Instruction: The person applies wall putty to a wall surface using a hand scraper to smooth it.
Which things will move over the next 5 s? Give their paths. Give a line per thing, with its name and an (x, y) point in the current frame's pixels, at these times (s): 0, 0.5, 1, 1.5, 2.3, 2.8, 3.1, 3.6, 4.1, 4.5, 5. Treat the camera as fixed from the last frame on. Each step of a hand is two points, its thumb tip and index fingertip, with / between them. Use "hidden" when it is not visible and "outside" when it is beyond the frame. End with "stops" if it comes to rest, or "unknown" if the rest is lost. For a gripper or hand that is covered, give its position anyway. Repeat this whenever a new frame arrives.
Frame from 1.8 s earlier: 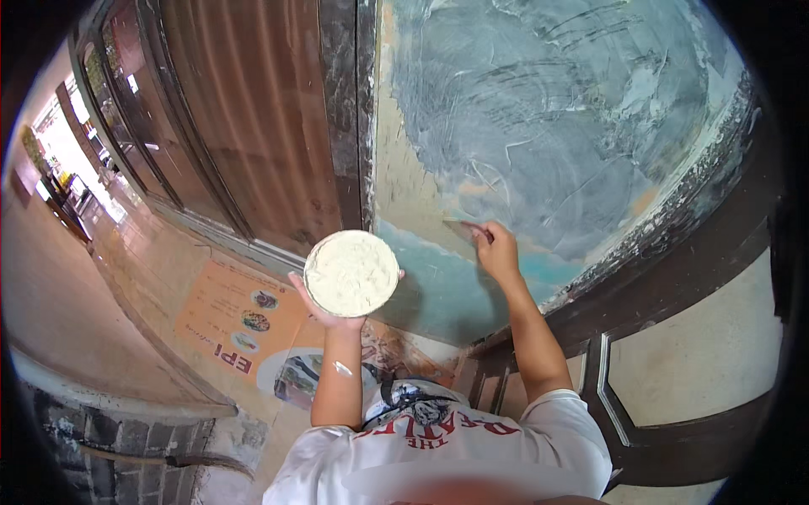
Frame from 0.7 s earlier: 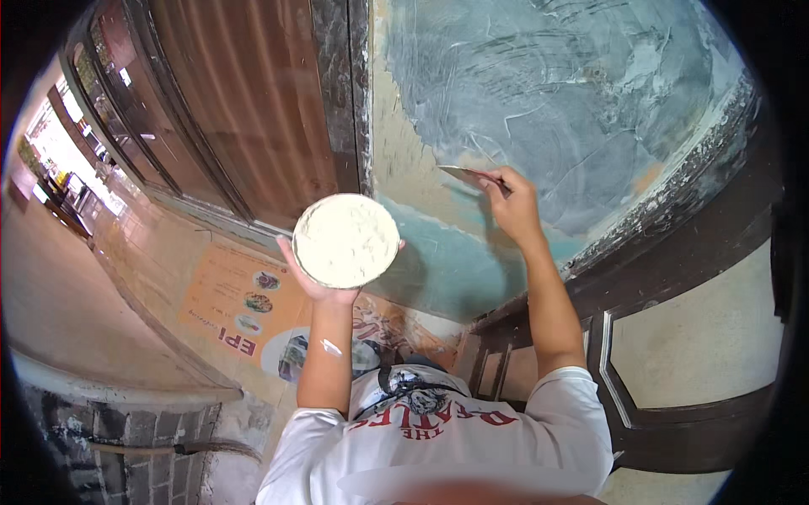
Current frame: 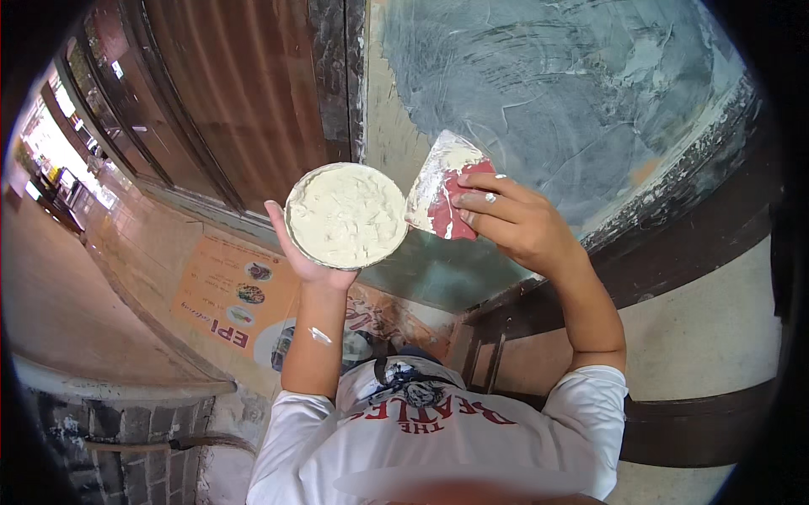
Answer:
round tub of white putty: (345, 216) (350, 214) (358, 216) (366, 218) (339, 241) (330, 243) (332, 242) (344, 240) (349, 238) (353, 237) (358, 235)
red putty scraper: (449, 187) (441, 198) (445, 191) (454, 193) (472, 204) (468, 198) (471, 187) (453, 184) (441, 198) (436, 202) (441, 207)
right hand: (481, 229)/(477, 220) (484, 227)/(470, 222) (487, 222)/(471, 214) (492, 216)/(480, 209) (487, 201)/(487, 195) (482, 193)/(481, 188) (483, 187)/(484, 182) (482, 198)/(475, 188) (478, 231)/(465, 226) (473, 240)/(460, 233) (480, 225)/(468, 220)

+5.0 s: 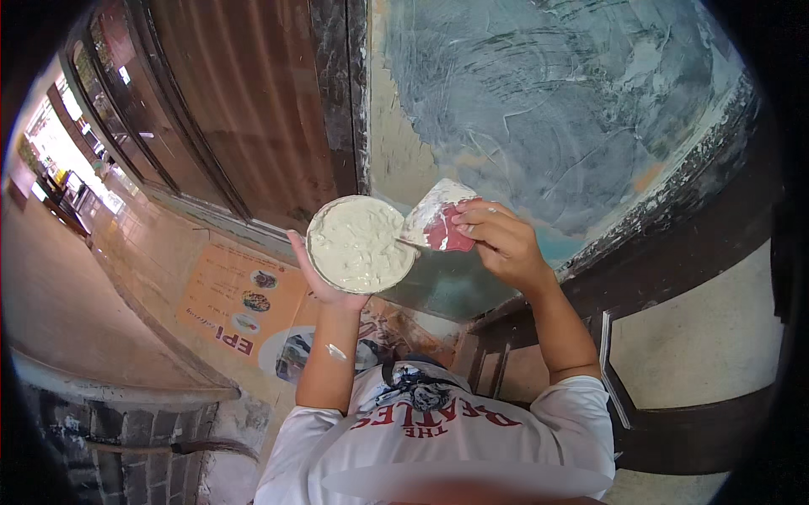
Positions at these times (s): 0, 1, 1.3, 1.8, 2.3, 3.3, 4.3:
round tub of white putty: (360, 245) (337, 258) (331, 262) (333, 263) (333, 263) (331, 264) (360, 231)
red putty scraper: (442, 217) (468, 207) (473, 196) (470, 207) (469, 210) (473, 195) (463, 197)
right hand: (482, 234)/(469, 229) (482, 204)/(480, 197) (487, 198)/(485, 191) (482, 203)/(482, 198) (483, 206)/(482, 201) (488, 196)/(486, 190) (490, 245)/(480, 232)

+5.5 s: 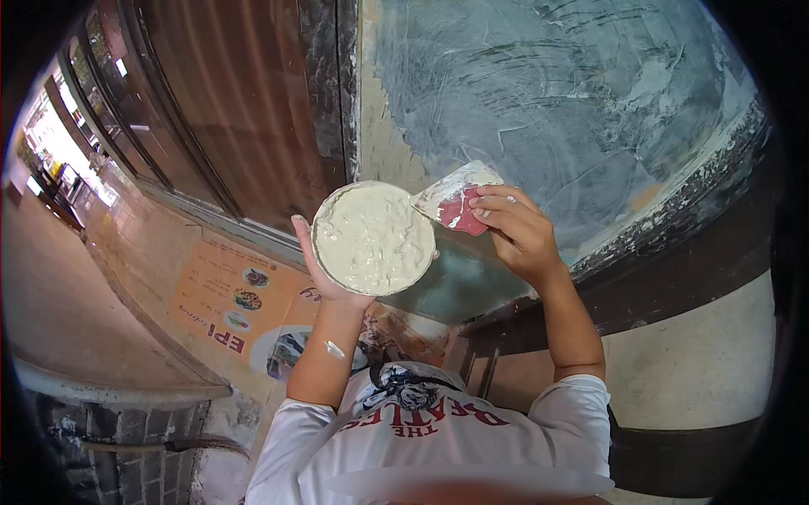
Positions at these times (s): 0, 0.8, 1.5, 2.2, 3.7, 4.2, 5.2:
round tub of white putty: (373, 239) (355, 273) (337, 252) (334, 265) (344, 272) (359, 257) hidden
left hand: (295, 220)/(360, 187) (285, 276)/(333, 233) (269, 253)/(317, 212) (272, 262)/(318, 228) (279, 277)/(323, 237) (289, 255)/(338, 216) unknown
right hand: (490, 220)/(482, 214) (466, 197)/(468, 192) (460, 201)/(463, 198) (460, 204)/(462, 200) (464, 201)/(467, 198) (478, 201)/(477, 192) (508, 196)/(499, 185)

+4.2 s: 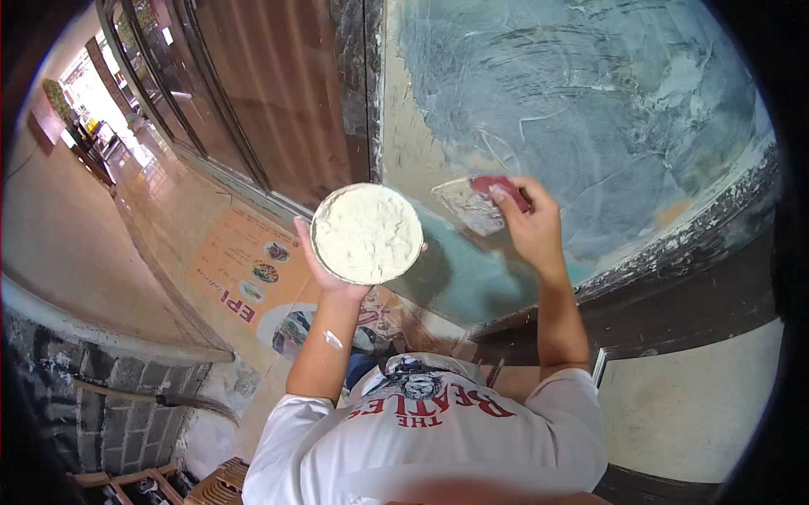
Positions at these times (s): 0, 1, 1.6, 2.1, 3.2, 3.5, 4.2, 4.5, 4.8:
round tub of white putty: (367, 234) hidden hidden (383, 215) (398, 229) (401, 234) (397, 244) (372, 247) (361, 247)
red putty scraper: (478, 202) (482, 180) (485, 172) (488, 172) (481, 173) (475, 174) (476, 162) (492, 181) (482, 206)
right hand: (495, 192)/(495, 183) (524, 188)/(515, 174) (506, 218)/(498, 198) (516, 212)/(502, 191) (513, 206)/(496, 184) (514, 203)/(492, 183) (513, 182)/(503, 165) (507, 185)/(509, 183) (495, 206)/(498, 205)

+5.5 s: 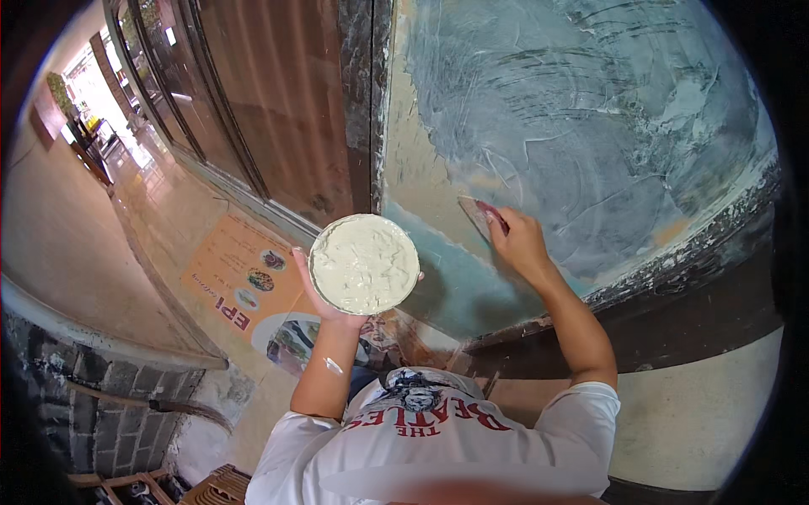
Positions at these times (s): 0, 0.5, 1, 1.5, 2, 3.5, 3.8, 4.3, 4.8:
round tub of white putty: (364, 264) (367, 265) (364, 266) (361, 265) (364, 263) hidden (376, 257) (378, 245) (385, 250)
red putty scraper: (480, 217) (478, 227) (480, 223) (483, 213) (481, 208) (497, 206) (493, 215) (494, 230) (484, 233)
right hand: (494, 216)/(495, 215) (490, 224)/(493, 224) (491, 221)/(494, 220) (492, 213)/(494, 213) (492, 208)/(495, 207) (510, 206)/(509, 203) (527, 228)/(521, 213) (518, 265)/(510, 248) (515, 267)/(503, 250)

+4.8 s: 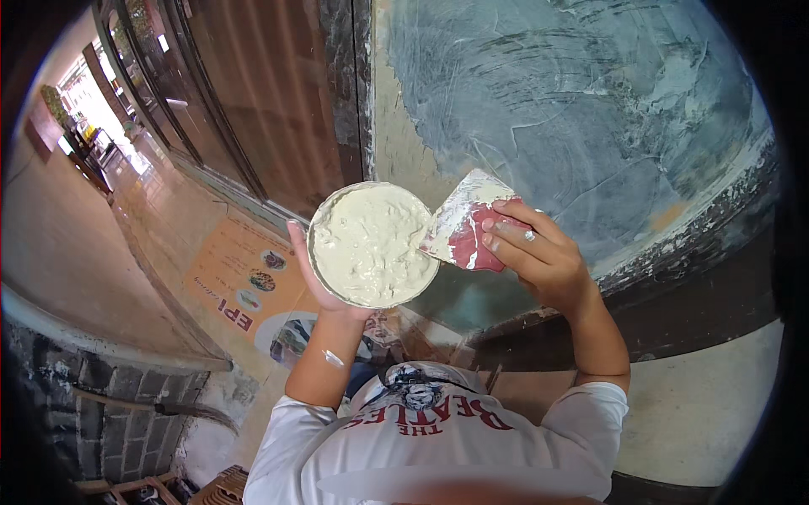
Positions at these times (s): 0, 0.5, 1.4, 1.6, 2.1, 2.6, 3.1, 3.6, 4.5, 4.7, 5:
round tub of white putty: (373, 245) (376, 245) (382, 245) (385, 248) (394, 261) (408, 269) (360, 272) (324, 252) (307, 257) (311, 258) (314, 257)
red putty scraper: (471, 223) (475, 221) (468, 221) (475, 213) (474, 204) (458, 204) (489, 195) (467, 197) (469, 180) (466, 191) (472, 187)
right hand: (505, 257)/(491, 240) (506, 252)/(492, 234) (499, 256)/(484, 236) (506, 246)/(491, 228) (509, 233)/(492, 212) (497, 229)/(481, 211) (506, 194)/(506, 188) (481, 193)/(483, 191) (482, 179)/(483, 175) (483, 188)/(484, 182) (486, 185)/(488, 182)

